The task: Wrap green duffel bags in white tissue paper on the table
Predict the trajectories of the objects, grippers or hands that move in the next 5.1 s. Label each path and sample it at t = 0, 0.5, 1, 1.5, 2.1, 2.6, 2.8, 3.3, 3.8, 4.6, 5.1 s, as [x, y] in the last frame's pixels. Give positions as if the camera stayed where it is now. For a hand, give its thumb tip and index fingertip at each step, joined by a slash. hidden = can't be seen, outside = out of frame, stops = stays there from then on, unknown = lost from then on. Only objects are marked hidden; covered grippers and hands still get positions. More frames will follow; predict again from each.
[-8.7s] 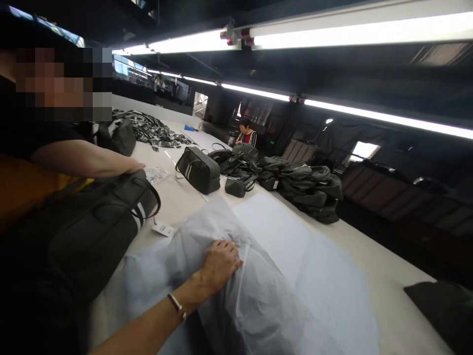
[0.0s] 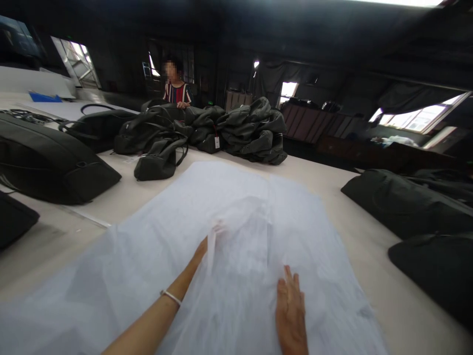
white tissue paper sheet: [214, 261] [201, 250] [198, 260] [199, 254] [204, 253] [207, 254] [212, 274] [211, 259] [207, 258] [192, 291] [182, 270]
left hand: [216, 232]/[221, 222] [232, 299]/[237, 260] [192, 344]/[209, 307] [238, 298]/[243, 259] [237, 302]/[241, 262] [235, 308]/[242, 263] [236, 306]/[242, 262] [238, 277]/[241, 266] [237, 277]/[240, 263] [236, 285]/[242, 265] [240, 294]/[243, 267]
right hand: [277, 284]/[282, 268] [251, 260]/[256, 245] [241, 287]/[249, 271] [249, 294]/[252, 271] [241, 296]/[251, 275] [243, 255]/[249, 239] [242, 257]/[245, 243] [272, 312]/[267, 290] outside unknown

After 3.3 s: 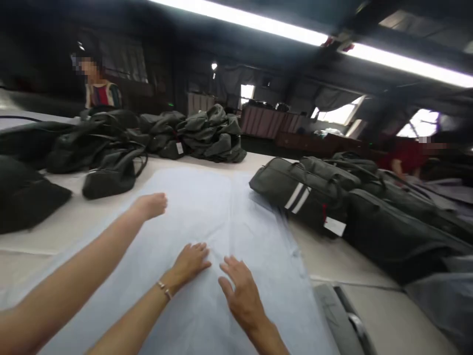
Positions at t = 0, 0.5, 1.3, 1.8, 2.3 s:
white tissue paper sheet: [181, 256] [178, 258] [164, 291] [151, 274] [159, 264]
left hand: [205, 262]/[208, 253] [205, 263]/[207, 251] [204, 269]/[208, 252] [208, 275]/[210, 253] [211, 277]/[211, 254]
right hand: [226, 274]/[224, 261] outside unknown

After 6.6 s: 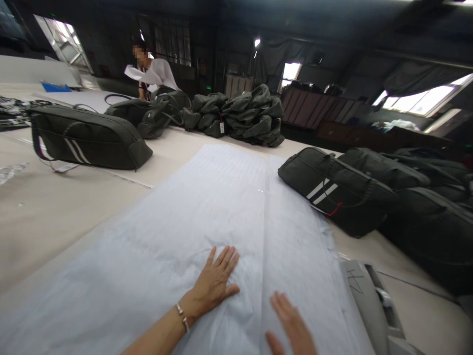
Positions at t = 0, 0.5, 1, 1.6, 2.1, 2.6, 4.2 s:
white tissue paper sheet: [188, 251] [200, 245] [189, 265] [190, 267] [192, 258] [194, 245] [176, 257]
left hand: [237, 288]/[238, 256] [234, 279]/[238, 254] [236, 283]/[237, 255] [241, 290]/[239, 256] [241, 290]/[239, 255] [241, 280]/[236, 249] [55, 300]/[51, 276]
right hand: [298, 326]/[296, 299] [422, 343]/[407, 338] outside [254, 251]/[255, 258] [242, 244]/[253, 247] [233, 245]/[235, 230] [238, 229]/[241, 215]

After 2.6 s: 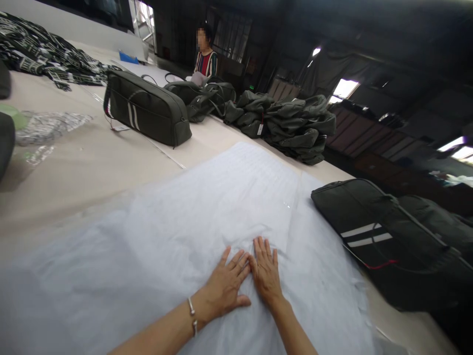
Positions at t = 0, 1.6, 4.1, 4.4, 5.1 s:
white tissue paper sheet: [211, 242] [193, 248] [198, 260] [192, 273] [192, 298]
left hand: [254, 304]/[254, 264] [88, 247]/[90, 222] outside outside outside
right hand: [249, 257]/[254, 241] [258, 242]/[263, 228] outside outside outside

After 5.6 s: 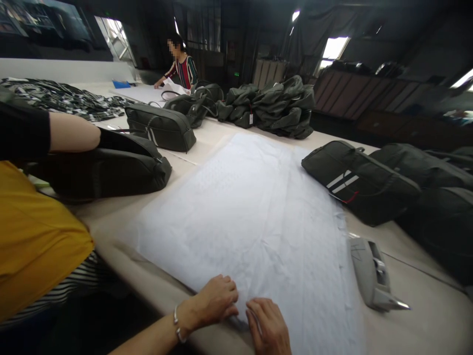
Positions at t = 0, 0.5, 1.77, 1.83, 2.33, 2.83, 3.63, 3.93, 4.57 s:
white tissue paper sheet: [225, 222] [228, 225] [221, 227] [221, 227] [221, 225] [242, 218] [222, 218] [212, 222] [231, 224]
left hand: [236, 316]/[234, 304] [216, 298]/[224, 281] [228, 300]/[235, 297] [228, 301]/[235, 298] [232, 290]/[236, 295] [233, 307]/[243, 287] [235, 311]/[243, 288] [232, 308]/[243, 286] [244, 263]/[254, 249]
right hand: [250, 313]/[245, 305] [253, 311]/[246, 289] [411, 293]/[405, 294] [406, 291]/[400, 293] [409, 301]/[407, 306] [323, 323]/[320, 325] [248, 302]/[257, 311] [273, 295]/[281, 308] [398, 290]/[396, 294]

